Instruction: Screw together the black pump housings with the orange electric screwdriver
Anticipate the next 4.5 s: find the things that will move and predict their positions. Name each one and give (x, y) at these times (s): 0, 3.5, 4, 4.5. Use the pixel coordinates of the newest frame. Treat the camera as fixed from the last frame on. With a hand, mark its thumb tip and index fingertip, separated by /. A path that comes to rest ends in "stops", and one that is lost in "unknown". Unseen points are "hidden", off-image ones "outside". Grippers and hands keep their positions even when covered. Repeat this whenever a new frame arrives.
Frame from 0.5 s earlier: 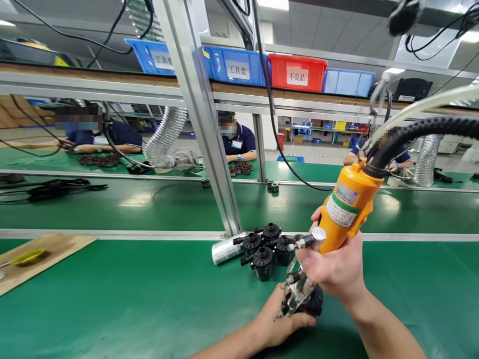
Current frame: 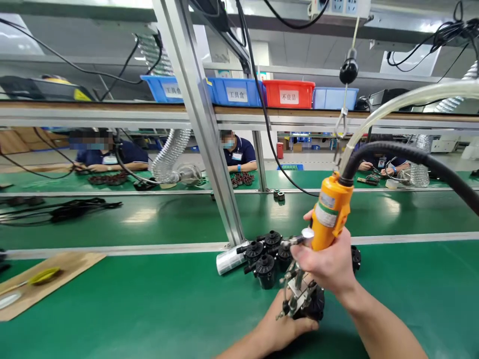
orange electric screwdriver: (328, 216) (342, 213) hidden hidden
black pump housing: (311, 303) (285, 269) stops
black pump housing: hidden outside outside (141, 336)
left hand: (319, 328)/(318, 293) (293, 300)/(295, 300) (67, 288)/(54, 290) (147, 328)/(152, 307)
right hand: (295, 248)/(314, 223) (313, 238)/(325, 219) unknown

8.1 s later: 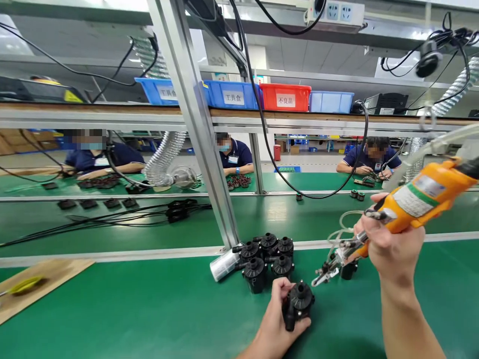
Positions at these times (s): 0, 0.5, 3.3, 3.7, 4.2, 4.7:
orange electric screwdriver: hidden (369, 203) (353, 217) hidden hidden hidden
black pump housing: (299, 303) (299, 306) (308, 310) (335, 261) stops
black pump housing: hidden hidden hidden outside (151, 348) (259, 330)
left hand: (304, 322)/(294, 291) (310, 321)/(304, 284) (319, 323)/(306, 283) (314, 343)/(315, 300) unknown

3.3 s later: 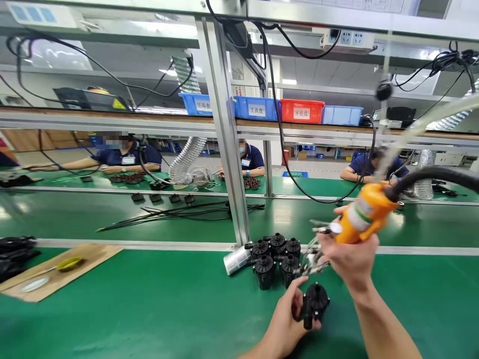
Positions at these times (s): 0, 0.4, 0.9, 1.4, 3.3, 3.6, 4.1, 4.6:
orange electric screwdriver: (359, 217) hidden hidden hidden (394, 212) (359, 214) (325, 221) (405, 204)
black pump housing: (314, 303) (340, 261) stops
black pump housing: hidden (28, 323) (178, 321) (267, 320) (305, 311) (307, 312) (307, 311) (298, 307)
left hand: (322, 320)/(311, 283) (317, 338)/(319, 299) unknown

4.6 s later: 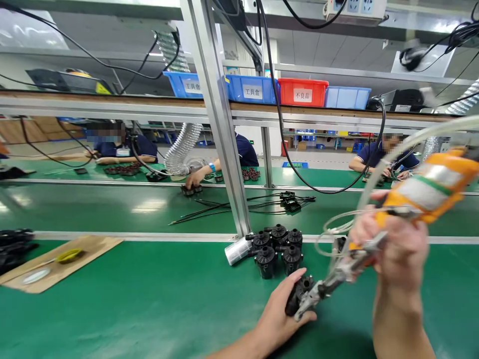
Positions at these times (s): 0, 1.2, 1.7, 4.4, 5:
orange electric screwdriver: (423, 194) (348, 203) (377, 199) (411, 207) (370, 201)
black pump housing: (301, 297) (303, 294) (304, 299) (349, 276) (349, 276)
black pump housing: hidden hidden hidden (249, 310) (316, 290)
left hand: (314, 318)/(307, 270) (312, 311)/(307, 284) (307, 322)/(308, 278) (242, 311)/(247, 289) (302, 297)/(301, 281)
right hand: (368, 221)/(371, 205) (306, 225)/(326, 215) (337, 222)/(352, 206) (348, 224)/(366, 206) (324, 224)/(343, 207)

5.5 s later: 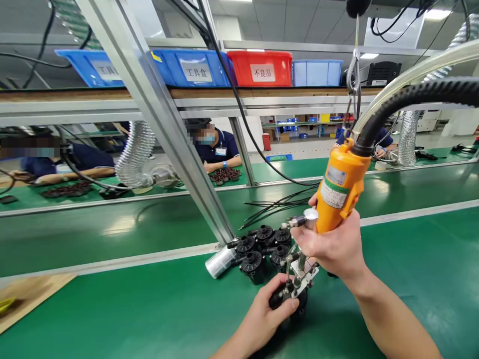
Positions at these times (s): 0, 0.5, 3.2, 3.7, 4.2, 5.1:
orange electric screwdriver: (338, 192) (319, 194) (463, 180) (367, 197) (373, 192) (467, 178)
black pump housing: (293, 302) (292, 300) (260, 282) stops
right hand: (283, 231)/(310, 212) (279, 229)/(302, 212) (416, 192)/(406, 178) (319, 228)/(336, 201) (322, 229)/(340, 198) (384, 209)/(391, 187)

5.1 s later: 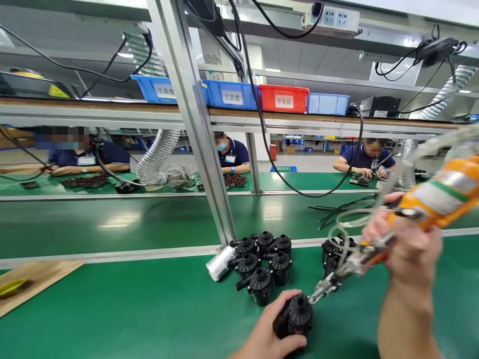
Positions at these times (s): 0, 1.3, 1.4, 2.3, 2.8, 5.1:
orange electric screwdriver: (438, 199) (324, 225) (322, 225) (374, 196) (362, 196) (378, 209)
black pump housing: (260, 285) (260, 285) (260, 285) (247, 280) (247, 283) (253, 287)
black pump housing: (296, 316) (305, 317) (305, 317) (271, 290) (273, 287) (278, 282)
left hand: (304, 349)/(301, 297) (315, 340)/(313, 298) (315, 340)/(315, 298) (266, 302)/(271, 276) (273, 305)/(268, 256) (291, 338)/(288, 305)
right hand: (374, 220)/(383, 203) (281, 270)/(302, 241) (276, 279)/(296, 248) (343, 205)/(352, 200) (334, 208)/(346, 202) (337, 241)/(350, 214)

